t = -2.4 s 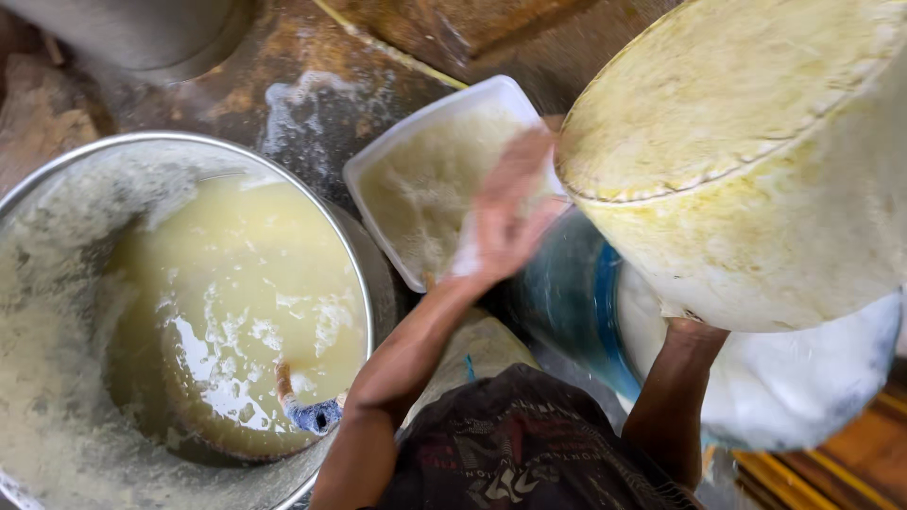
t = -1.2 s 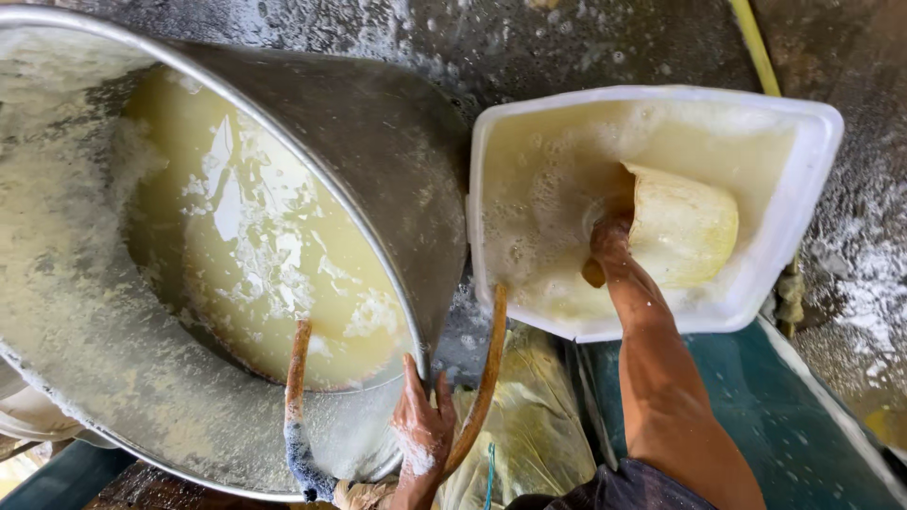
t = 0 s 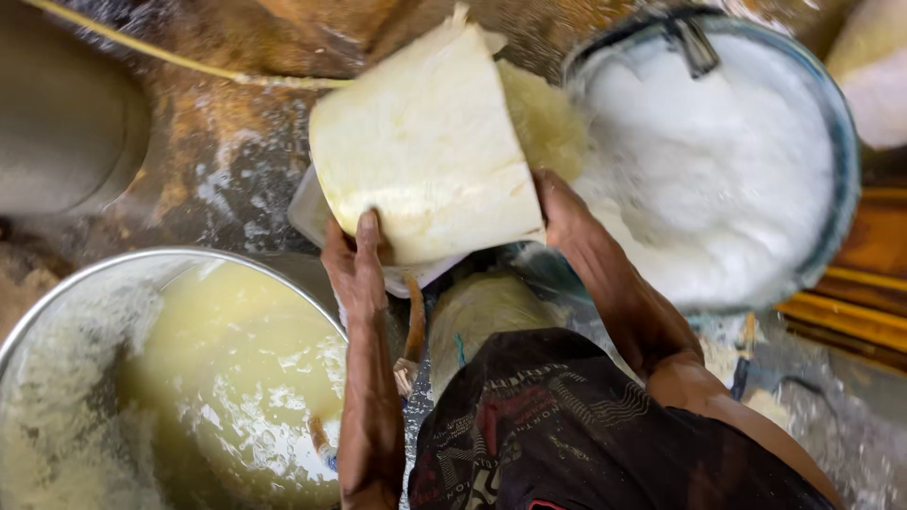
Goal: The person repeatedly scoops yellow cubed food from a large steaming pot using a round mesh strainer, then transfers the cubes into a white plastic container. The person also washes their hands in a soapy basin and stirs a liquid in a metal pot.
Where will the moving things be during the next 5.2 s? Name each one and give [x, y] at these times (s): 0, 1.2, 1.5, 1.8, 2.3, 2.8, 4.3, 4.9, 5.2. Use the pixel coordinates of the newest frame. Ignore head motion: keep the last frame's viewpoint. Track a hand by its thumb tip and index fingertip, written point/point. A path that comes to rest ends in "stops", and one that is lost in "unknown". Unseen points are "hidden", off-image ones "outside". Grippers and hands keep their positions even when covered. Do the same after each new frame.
cream plastic scoop bucket with wooden crossbar handle: [425, 149] [425, 124] [405, 181] stops
left hand: [371, 219]/[362, 210] [501, 332]/[485, 299] [590, 228]/[586, 205] [646, 207]/[625, 182] [646, 206]/[630, 193] [647, 300]/[631, 284] [623, 259]/[621, 261] [640, 248]/[637, 250] [612, 206]/[607, 203]
right hand: [519, 173]/[500, 175] [428, 152]/[448, 128] [604, 160]/[606, 127] [804, 243]/[800, 223] [684, 197]/[693, 177] [626, 218]/[628, 202] [625, 218]/[623, 213] [631, 216]/[630, 212] [643, 182]/[644, 173]

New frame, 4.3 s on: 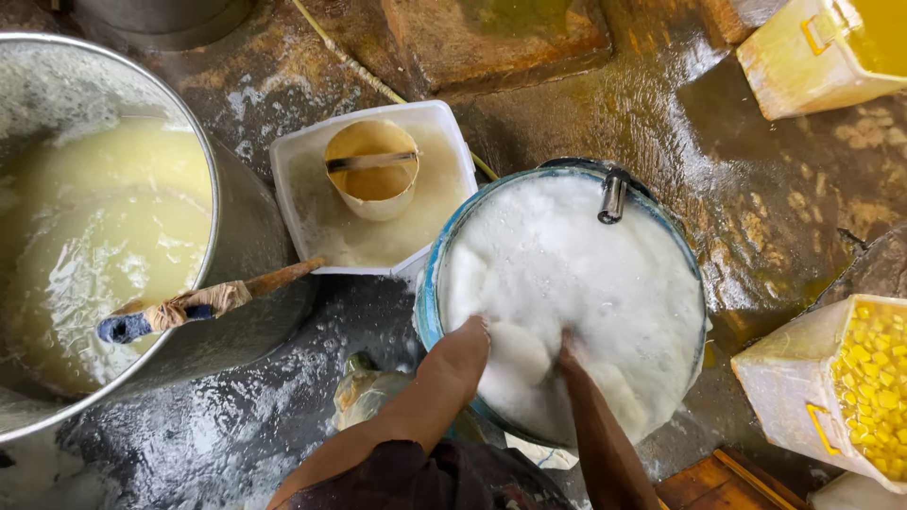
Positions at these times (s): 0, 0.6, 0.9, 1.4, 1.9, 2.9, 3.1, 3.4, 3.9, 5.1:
left hand: [486, 329]/[489, 336] [509, 334]/[508, 337] [517, 294]/[516, 292] [215, 437]/[216, 436] outside [148, 455]/[155, 443] [131, 449]/[134, 430] outside/[134, 497] outside [485, 509]/outside
right hand: [529, 324]/[533, 322] [536, 327]/[539, 327] [559, 302]/[566, 298] [299, 295]/[287, 266] [230, 320]/[197, 278] [133, 333]/[125, 332] [110, 455]/[132, 457] outside outside outside/[478, 506]

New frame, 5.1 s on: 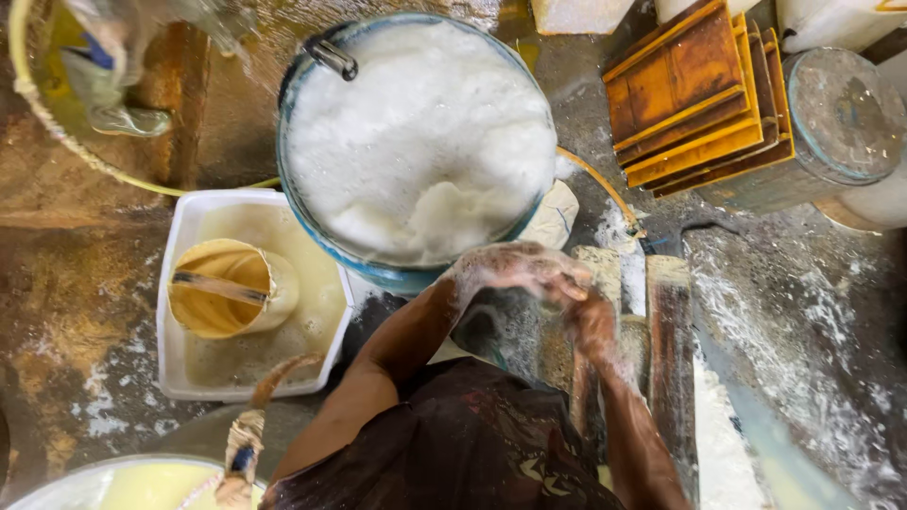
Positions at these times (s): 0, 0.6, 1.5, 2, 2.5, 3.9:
left hand: [552, 264]/[584, 277] [474, 301]/[489, 307] [455, 308]/[471, 311] [453, 310]/[467, 312] [456, 312]/[468, 311] [454, 135]/[451, 144]
right hand: [569, 286]/[561, 279] [497, 276]/[496, 281] [480, 245]/[481, 243] [466, 240]/[462, 236] [473, 224]/[468, 207] [495, 129]/[488, 141]

